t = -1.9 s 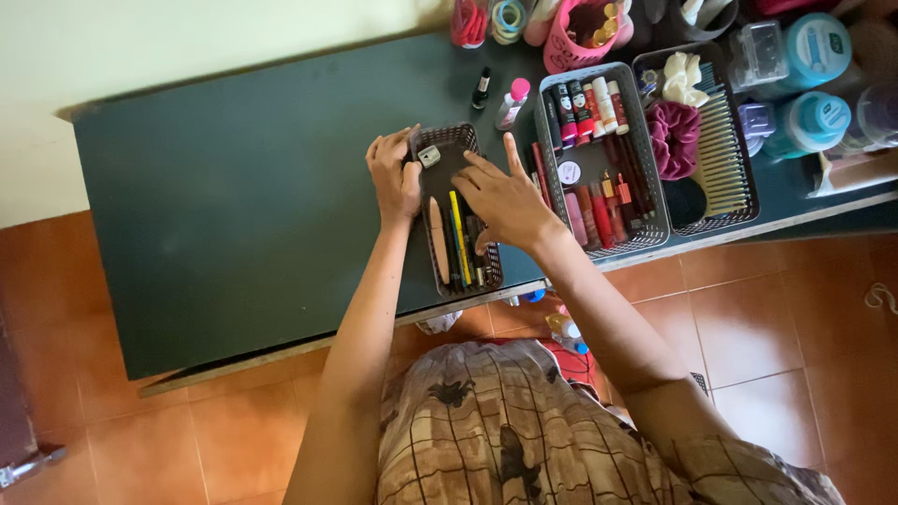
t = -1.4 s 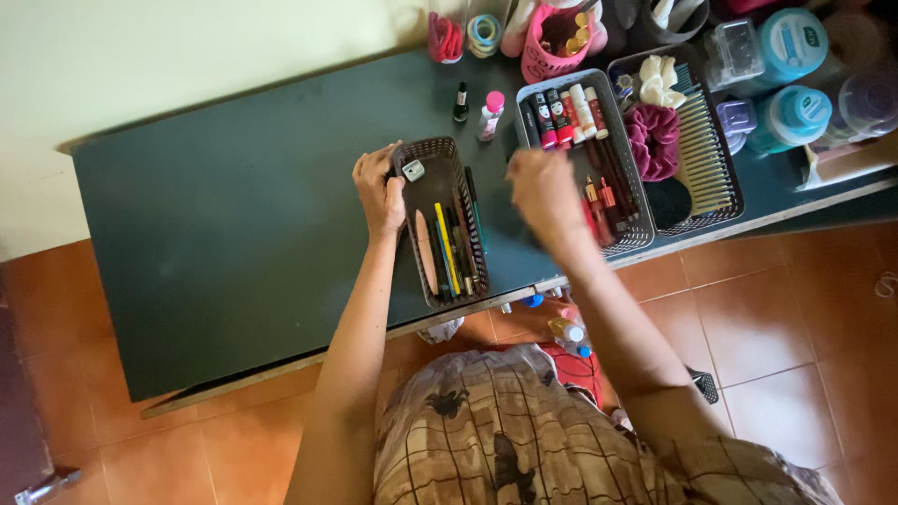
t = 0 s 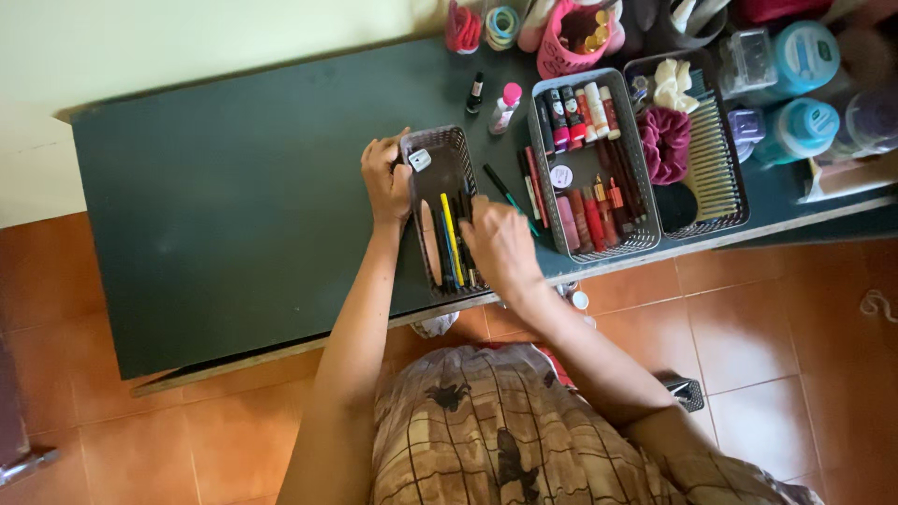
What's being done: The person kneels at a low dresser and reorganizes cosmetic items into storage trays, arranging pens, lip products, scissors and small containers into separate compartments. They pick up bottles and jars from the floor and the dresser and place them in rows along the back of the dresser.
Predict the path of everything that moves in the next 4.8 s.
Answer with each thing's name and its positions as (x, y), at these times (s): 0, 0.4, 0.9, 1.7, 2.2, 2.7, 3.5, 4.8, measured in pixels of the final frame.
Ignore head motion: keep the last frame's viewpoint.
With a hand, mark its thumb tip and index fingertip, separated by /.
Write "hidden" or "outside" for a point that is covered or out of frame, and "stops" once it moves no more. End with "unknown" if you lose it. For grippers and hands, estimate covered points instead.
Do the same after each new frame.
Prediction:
black cosmetic pencil: (466, 210) (462, 233) (462, 233) (462, 233) hidden hidden hidden hidden
green cosmetic pencil: (511, 201) (511, 201) (504, 180) (468, 259) stops
white cosmetic pencil with dark cap: (530, 191) (530, 191) (530, 191) (525, 168) (468, 253) (456, 254) stops
coral pink cosmetic pencil: (537, 187) (537, 187) (537, 187) (537, 187) (537, 187) (537, 187) (510, 208) (459, 250)
right hand: (467, 225)/(483, 221) (474, 224)/(496, 219) (499, 198)/(511, 207) (529, 189)/(532, 189) (467, 230)/(474, 231) (462, 236)/(470, 239) (499, 193)/(516, 204) (447, 239)/(465, 231)

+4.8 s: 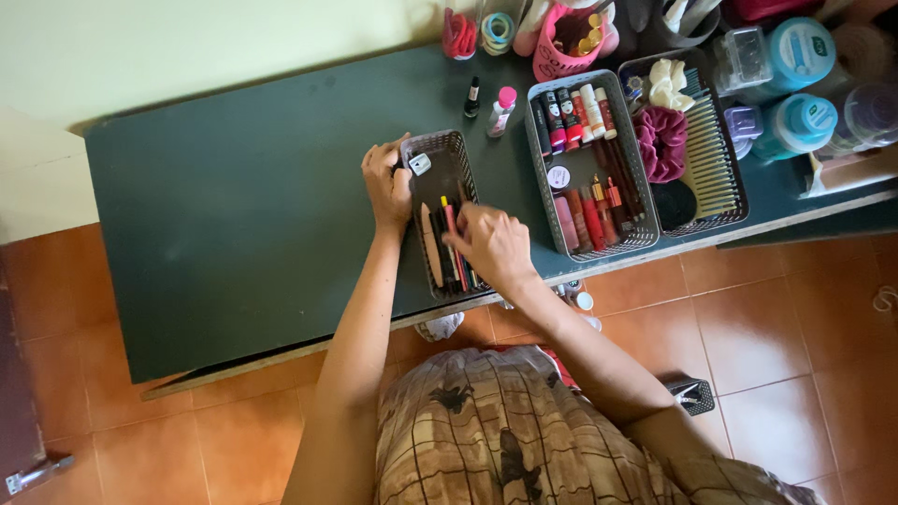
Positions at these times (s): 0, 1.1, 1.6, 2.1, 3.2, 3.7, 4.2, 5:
narrow dark brown basket: (446, 213) (446, 213) (443, 217) (458, 214) (468, 210) (470, 211) (469, 209) (493, 189)
small black cosmetic bottle: (473, 97) (473, 97) (473, 97) (473, 97) (473, 97) (473, 97) (471, 127) (528, 109)
left hand: (404, 167)/(414, 145) (403, 168)/(410, 141) (404, 163)/(385, 123) (433, 235)/(401, 187) (445, 228)/(420, 176) (446, 226)/(420, 172) (444, 223)/(419, 169) (462, 201)/(435, 150)
right hand: (446, 237)/(464, 229) (456, 279)/(449, 222) (484, 274)/(483, 257) (499, 275)/(493, 254) (468, 170)/(462, 156) (475, 79)/(460, 60) (467, 129)/(467, 127) (611, 174)/(606, 165)

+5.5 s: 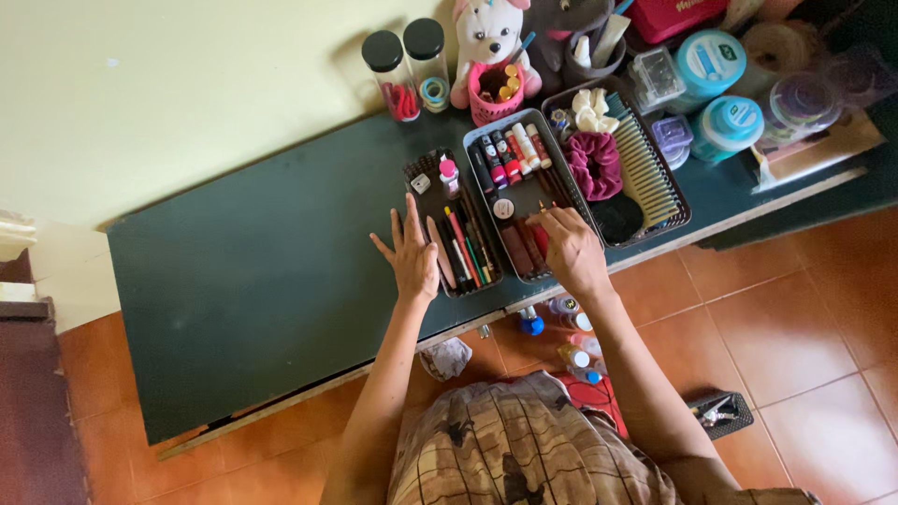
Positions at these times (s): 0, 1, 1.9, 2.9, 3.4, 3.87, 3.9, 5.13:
left hand: (433, 241)/(407, 198) (442, 234)/(418, 197) (444, 228)/(424, 200) (433, 235)/(419, 206) (401, 236)/(391, 207) (384, 244)/(381, 212) (385, 246)/(382, 213) (367, 240)/(354, 235)
right hand: (556, 236)/(533, 219) (544, 232)/(535, 222) (597, 219)/(599, 204) (648, 269)/(681, 236) (769, 408)/(786, 396) (780, 451)/(780, 448) (777, 451)/(777, 448) (700, 399)/(691, 406)

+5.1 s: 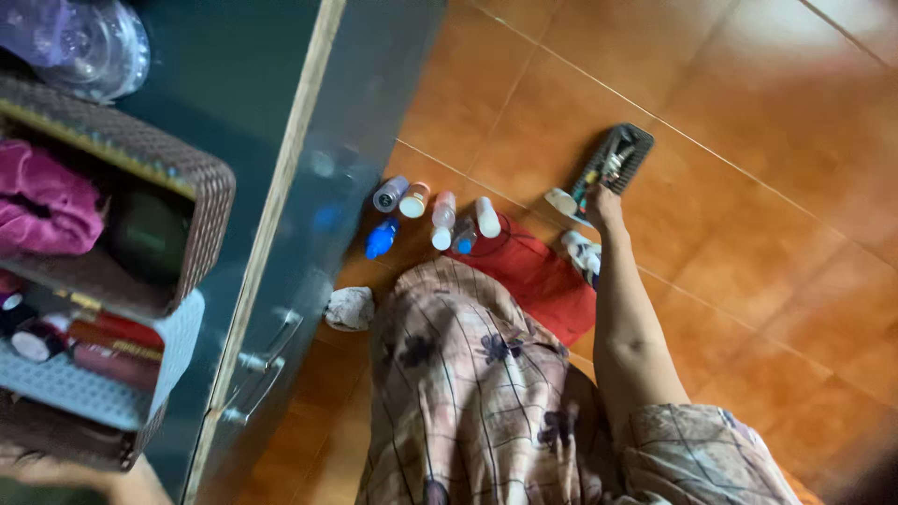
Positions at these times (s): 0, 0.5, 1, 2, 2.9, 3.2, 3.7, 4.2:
narrow blue-gray basket: (612, 171) (610, 161) (664, 130) outside (60, 455) (82, 424) (118, 397) (116, 413)
red and black scissors: (591, 219) (591, 219) (591, 219) (591, 219) (207, 310) (207, 322) outside outside
right hand: (582, 171)/(579, 183) (571, 154)/(585, 166) (628, 131)/(634, 144) outside (84, 484)/(76, 450) (111, 475)/(81, 438) outside outside

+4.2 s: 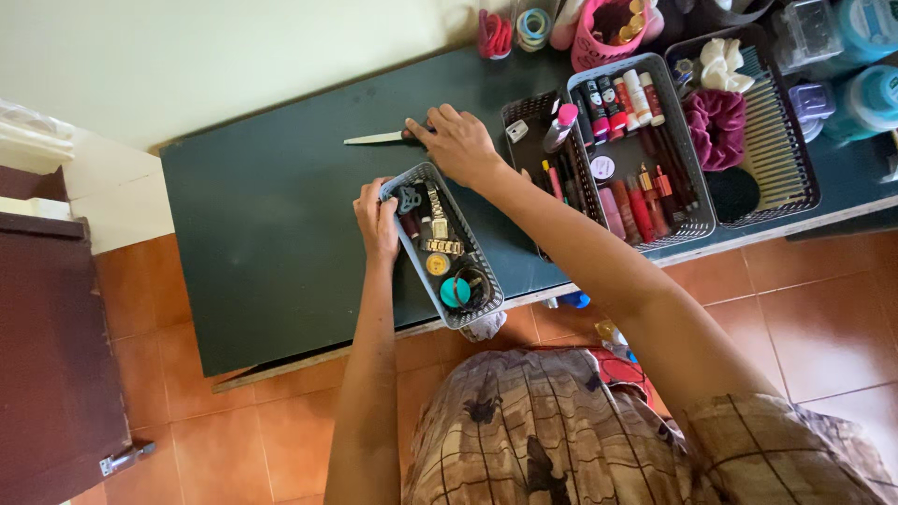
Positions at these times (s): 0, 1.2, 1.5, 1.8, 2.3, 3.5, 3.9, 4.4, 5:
round-faced gold watch: (445, 245) (482, 217) (483, 205) (483, 190) stops
square-faced metal watch: (438, 219) (438, 219) (438, 219) (442, 198) (506, 173) (501, 202) stops
left hand: (395, 201)/(393, 180) (400, 208)/(403, 192) (404, 211)/(403, 193) (402, 211)/(404, 196) (396, 199)/(405, 193) (399, 199)/(404, 186) (398, 197)/(400, 187) stops
right hand: (427, 151)/(406, 119) (485, 210)/(482, 200) (474, 199)/(469, 192) (438, 237)/(438, 237) (502, 196)/(499, 191) (435, 217)/(420, 197) (429, 222)/(430, 192) (447, 207)/(434, 172) (423, 193)/(420, 185)

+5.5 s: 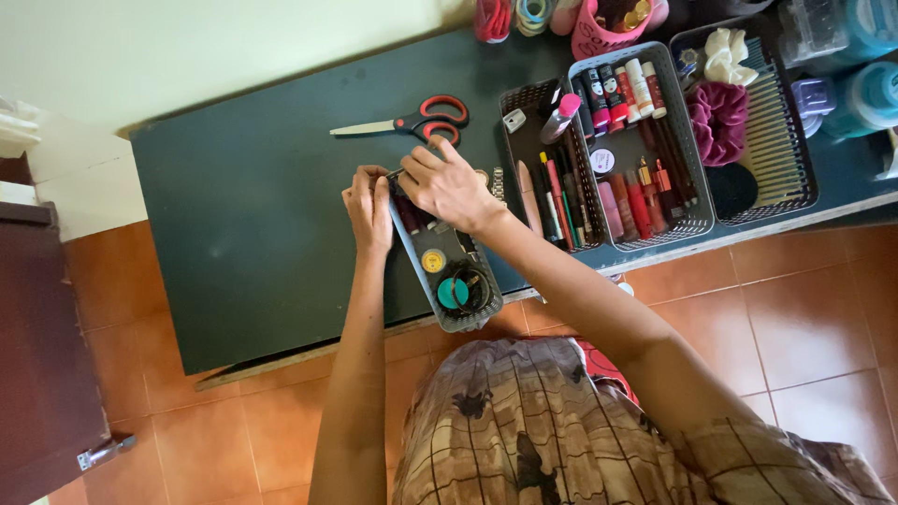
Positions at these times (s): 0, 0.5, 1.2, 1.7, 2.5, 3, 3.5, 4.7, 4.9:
blue hair claw clip: (398, 184) (401, 189) (420, 184) stops
left hand: (383, 178)/(385, 176) (390, 183)/(386, 177) (396, 194)/(389, 181) (403, 186)/(403, 176) (407, 178)/(408, 175) stops
right hand: (416, 185)/(413, 178) (421, 196)/(400, 175) (477, 209)/(478, 199) (536, 230)/(537, 216) (475, 186)/(475, 192) (461, 244)/(472, 251) (462, 273)/(467, 278) (449, 274)/(442, 253) (455, 265)/(452, 269)

